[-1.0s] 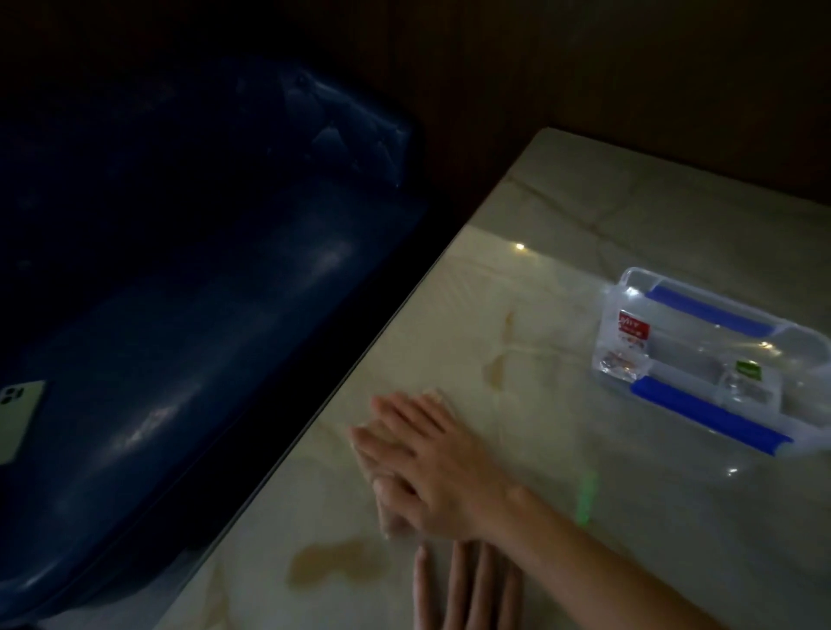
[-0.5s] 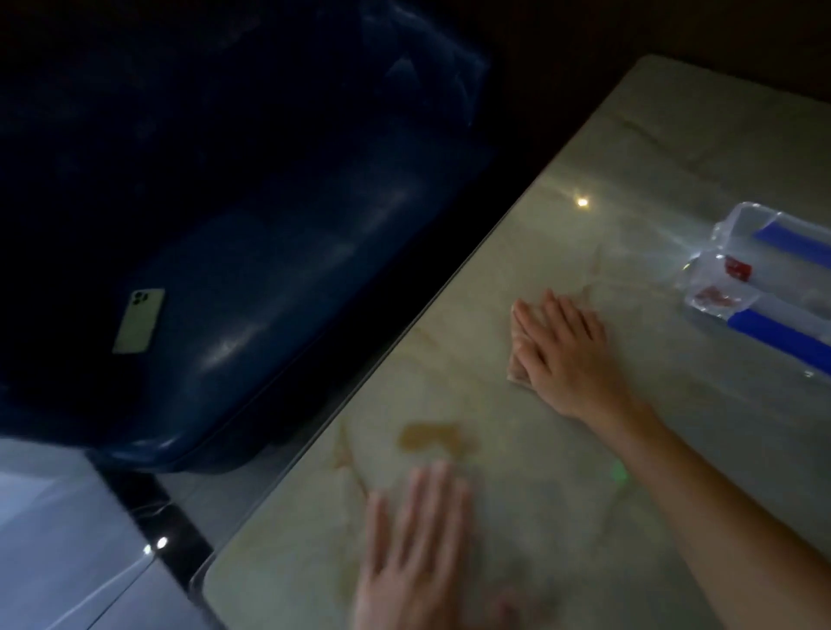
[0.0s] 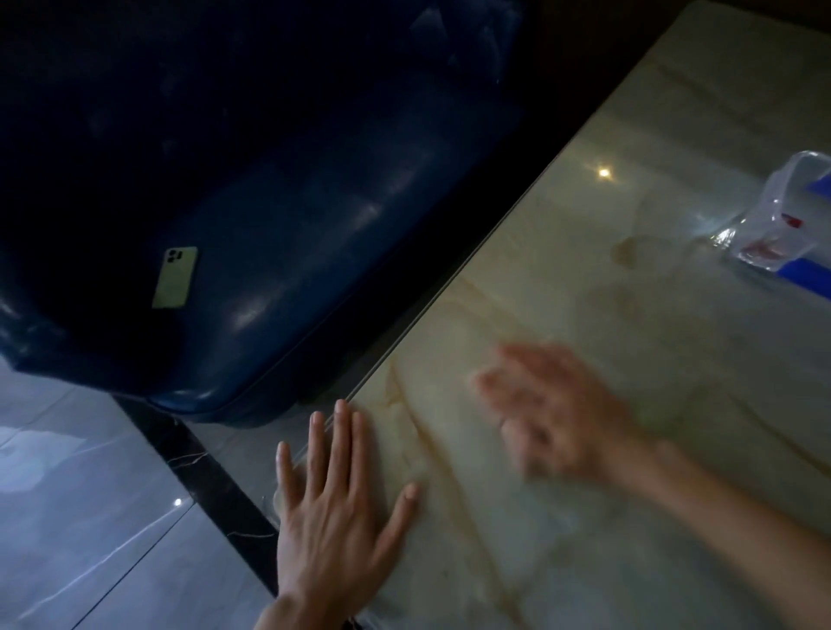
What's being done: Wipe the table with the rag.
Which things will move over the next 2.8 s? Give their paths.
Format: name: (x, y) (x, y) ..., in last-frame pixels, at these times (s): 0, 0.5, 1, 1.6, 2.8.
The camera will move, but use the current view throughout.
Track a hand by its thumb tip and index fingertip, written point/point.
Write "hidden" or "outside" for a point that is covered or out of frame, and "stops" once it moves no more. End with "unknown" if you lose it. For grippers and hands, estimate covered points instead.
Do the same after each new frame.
small folded beige rag: (526, 413) (517, 515) (457, 527) outside outside
left hand: (417, 486)/(357, 413) (386, 473)/(354, 412) (410, 489)/(353, 414) (447, 536)/(441, 450) (811, 619)/(811, 535)
right hand: (512, 422)/(480, 376) (492, 548)/(461, 478) (425, 561)/(403, 488) outside/(606, 571) outside

